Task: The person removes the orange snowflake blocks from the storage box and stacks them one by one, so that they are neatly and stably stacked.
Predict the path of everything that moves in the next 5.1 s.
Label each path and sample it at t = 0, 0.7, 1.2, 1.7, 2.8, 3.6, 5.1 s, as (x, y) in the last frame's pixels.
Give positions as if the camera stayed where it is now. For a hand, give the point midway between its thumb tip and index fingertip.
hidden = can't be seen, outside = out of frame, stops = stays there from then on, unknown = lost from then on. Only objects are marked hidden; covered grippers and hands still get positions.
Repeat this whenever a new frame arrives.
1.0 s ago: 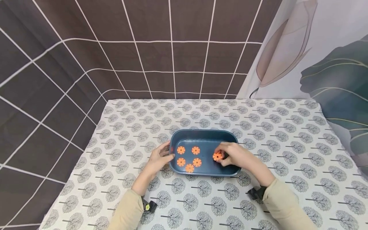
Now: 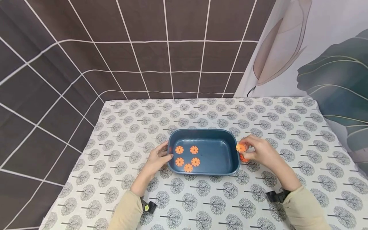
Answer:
orange snowflake block: (241, 148) (246, 155) stops
right hand: (244, 150) (248, 158) (246, 159) (247, 160) (242, 149) (205, 157) (196, 166)

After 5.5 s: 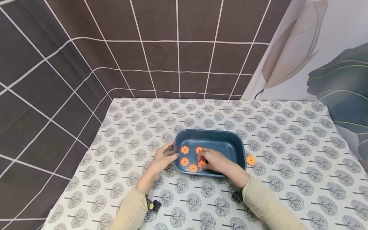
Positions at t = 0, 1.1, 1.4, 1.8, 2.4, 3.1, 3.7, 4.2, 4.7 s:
orange snowflake block: (202, 164) (206, 163) (213, 157) (223, 153) (236, 149) (251, 153) (251, 159) stops
right hand: (201, 167) (205, 166) (212, 160) (223, 155) (238, 152) (252, 156) (252, 163) stops

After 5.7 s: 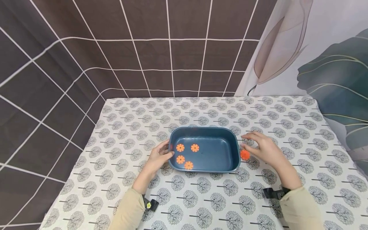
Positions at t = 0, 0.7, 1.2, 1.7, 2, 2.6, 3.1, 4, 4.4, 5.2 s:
orange snowflake block: (195, 148) (195, 148) (195, 148) (195, 148) (196, 148) (196, 150) (198, 150) (209, 148) (218, 150) (245, 148)
right hand: (245, 142) (218, 138) (205, 142) (195, 147) (195, 149) (197, 151) (198, 151) (209, 149) (218, 152) (248, 150)

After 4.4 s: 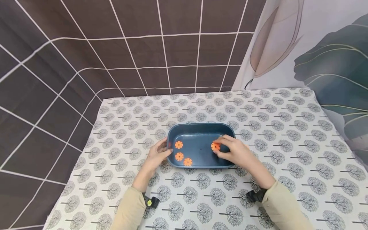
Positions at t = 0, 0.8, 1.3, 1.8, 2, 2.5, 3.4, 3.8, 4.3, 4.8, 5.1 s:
orange snowflake block: (216, 146) (243, 144) (244, 148) stops
right hand: (216, 148) (245, 145) (248, 148) (246, 148) (245, 149) (246, 149) (245, 141) (233, 142) (221, 148) (203, 154) (195, 157)

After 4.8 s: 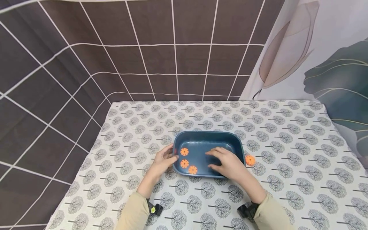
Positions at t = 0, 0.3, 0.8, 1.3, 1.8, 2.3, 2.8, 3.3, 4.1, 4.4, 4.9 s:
orange snowflake block: (193, 170) (193, 170) (193, 170) (192, 169) (193, 168) (194, 168) (196, 167) (197, 167) (213, 158) (222, 153) (237, 150)
right hand: (209, 161) (201, 164) (194, 168) (193, 169) (194, 170) (195, 169) (197, 170) (198, 169) (213, 160) (223, 156) (238, 153)

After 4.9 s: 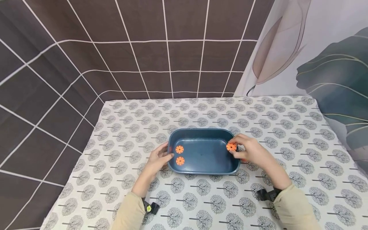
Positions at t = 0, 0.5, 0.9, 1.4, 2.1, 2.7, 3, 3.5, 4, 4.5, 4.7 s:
orange snowflake block: (231, 147) (240, 147) (244, 149) (246, 154) stops
right hand: (233, 149) (242, 149) (246, 152) (248, 156) (247, 157) (248, 151) (243, 146) (222, 145) (203, 153) (187, 158) (183, 159)

